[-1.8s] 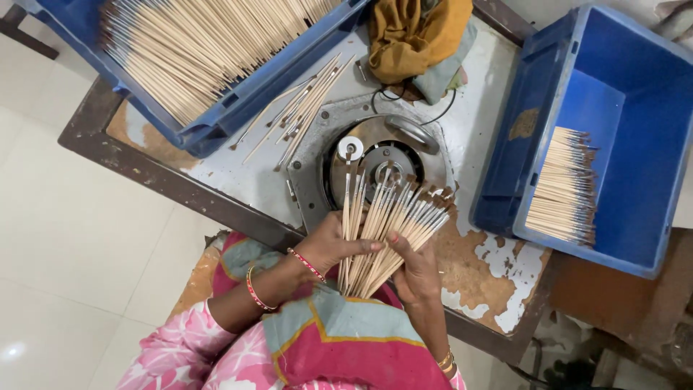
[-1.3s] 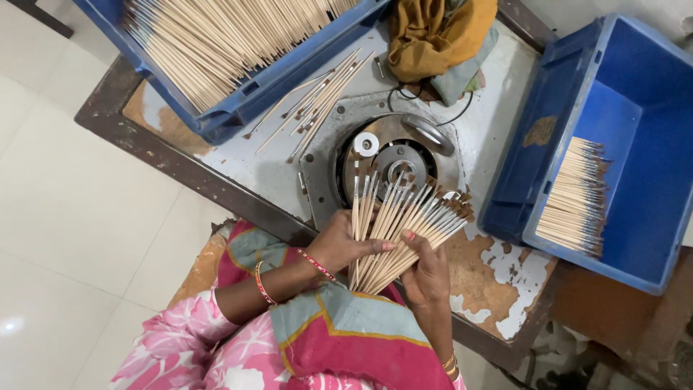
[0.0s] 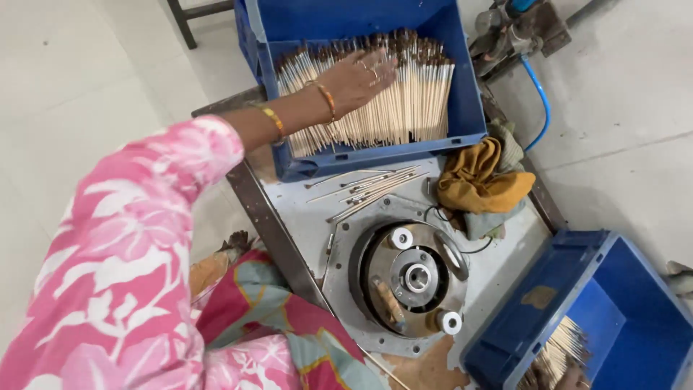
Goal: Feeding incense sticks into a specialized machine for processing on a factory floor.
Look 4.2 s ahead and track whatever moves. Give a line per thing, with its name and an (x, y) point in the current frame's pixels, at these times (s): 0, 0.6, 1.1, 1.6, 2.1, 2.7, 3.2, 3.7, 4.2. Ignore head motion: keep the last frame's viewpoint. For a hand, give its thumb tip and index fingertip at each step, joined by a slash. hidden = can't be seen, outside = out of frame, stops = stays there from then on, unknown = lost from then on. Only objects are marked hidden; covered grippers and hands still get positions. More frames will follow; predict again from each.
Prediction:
thick bundle of metal-tipped wooden sticks: (352, 100) (319, 79) (433, 148) (359, 298) (354, 271) (317, 262) (347, 260) (337, 268) (330, 264)
small bunch of wooden sticks: hidden hidden hidden hidden (443, 287) (438, 268) (469, 290) (481, 291) (440, 267)
left hand: (358, 92)/(390, 75) (329, 103)/(336, 89) (468, 139)/(459, 117) (390, 301)/(403, 282) (380, 273)/(381, 250) (348, 249)/(347, 239) (377, 263)/(382, 242) (365, 267)/(369, 246) (360, 259)/(360, 246)
right hand: (527, 359)/(552, 353) (554, 359)/(548, 357) (524, 275)/(548, 262) (403, 239)/(401, 223) (451, 284)/(445, 284) (430, 260)/(429, 261) (457, 288)/(447, 282) (443, 272)/(434, 267) (431, 268)/(434, 266)

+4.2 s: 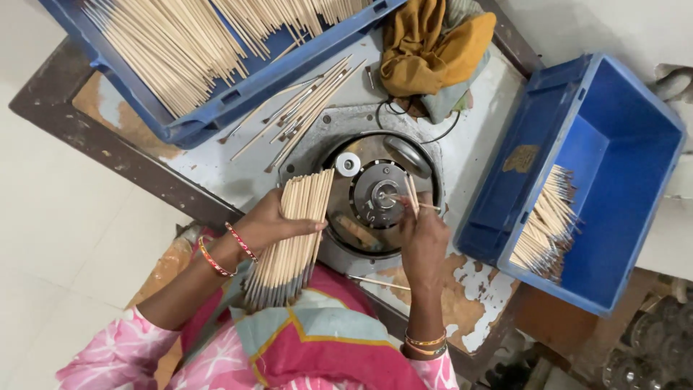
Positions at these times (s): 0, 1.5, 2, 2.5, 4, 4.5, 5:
thick bundle of metal-tipped wooden sticks: (292, 238) (291, 243) (309, 234) (318, 232) (323, 230) (291, 239) (311, 237)
small bunch of wooden sticks: (414, 202) (410, 201) (479, 234) (395, 231) (363, 229) (398, 202) (408, 204)
left hand: (321, 227)/(319, 208) (321, 230)/(320, 211) (345, 232)/(345, 204) (346, 241)/(344, 206) (345, 242)/(349, 201) (319, 232)/(321, 206) (338, 234)/(340, 209)
right hand: (404, 207)/(406, 202) (403, 210)/(407, 203) (437, 231)/(430, 225) (393, 229)/(386, 219) (376, 238)/(383, 219) (398, 212)/(396, 200) (420, 223)/(424, 204)

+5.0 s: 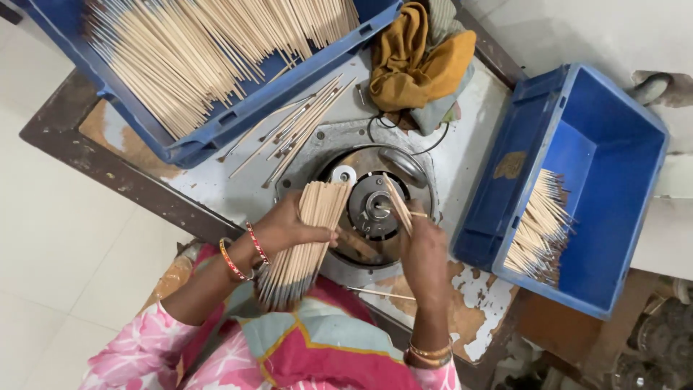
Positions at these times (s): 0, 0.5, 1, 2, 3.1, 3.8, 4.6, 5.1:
thick bundle of metal-tipped wooden sticks: (305, 243) (321, 233) (291, 248) (323, 235) (287, 248) (292, 241) (288, 245) (304, 241)
small bunch of wooden sticks: (400, 208) (354, 236) (391, 209) (376, 240) (389, 204) (389, 205) (387, 206) (427, 216)
left hand: (332, 239)/(334, 215) (342, 246)/(344, 215) (317, 239)/(317, 217) (348, 246)/(351, 214) (318, 243)/(317, 224) (322, 235)/(322, 212) (314, 233)/(315, 218) (339, 238)/(335, 219)
right hand: (412, 226)/(414, 208) (366, 247)/(367, 236) (388, 219)/(390, 205) (382, 245)/(383, 231) (391, 217)/(394, 209) (395, 217)/(402, 201) (392, 218)/(395, 205) (418, 224)/(420, 215)

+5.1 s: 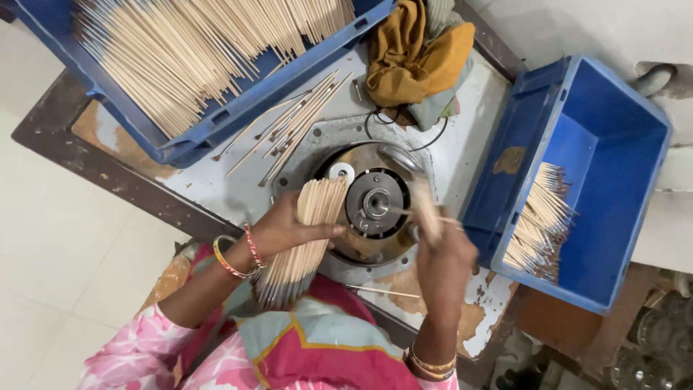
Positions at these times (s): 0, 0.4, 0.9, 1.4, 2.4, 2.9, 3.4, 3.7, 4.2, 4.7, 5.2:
thick bundle of metal-tipped wooden sticks: (303, 241) (299, 247) (293, 242) (310, 237) (290, 246) (308, 233) (301, 246) (305, 236) (294, 248) (291, 239) (307, 230)
small bunch of wooden sticks: (427, 213) (408, 220) (389, 203) (457, 234) (385, 205) (466, 232) (427, 233) (460, 246) (424, 229) (390, 206) (452, 239)
left hand: (337, 236)/(334, 217) (326, 240)/(326, 219) (321, 229)/(325, 214) (343, 241)/(343, 216) (315, 232)/(317, 217) (342, 238)/(336, 211) (332, 245)/(332, 218) (337, 239)/(337, 219) (324, 245)/(326, 221) (314, 228)/(314, 207) (335, 239)/(337, 208)
right hand: (418, 221)/(419, 212) (383, 220)/(382, 210) (391, 215)/(393, 207) (408, 234)/(408, 211) (392, 219)/(396, 203) (412, 231)/(415, 222) (382, 229)/(384, 212) (408, 239)/(416, 219) (382, 224)/(383, 213) (389, 215)/(396, 208) (398, 233)/(397, 222)

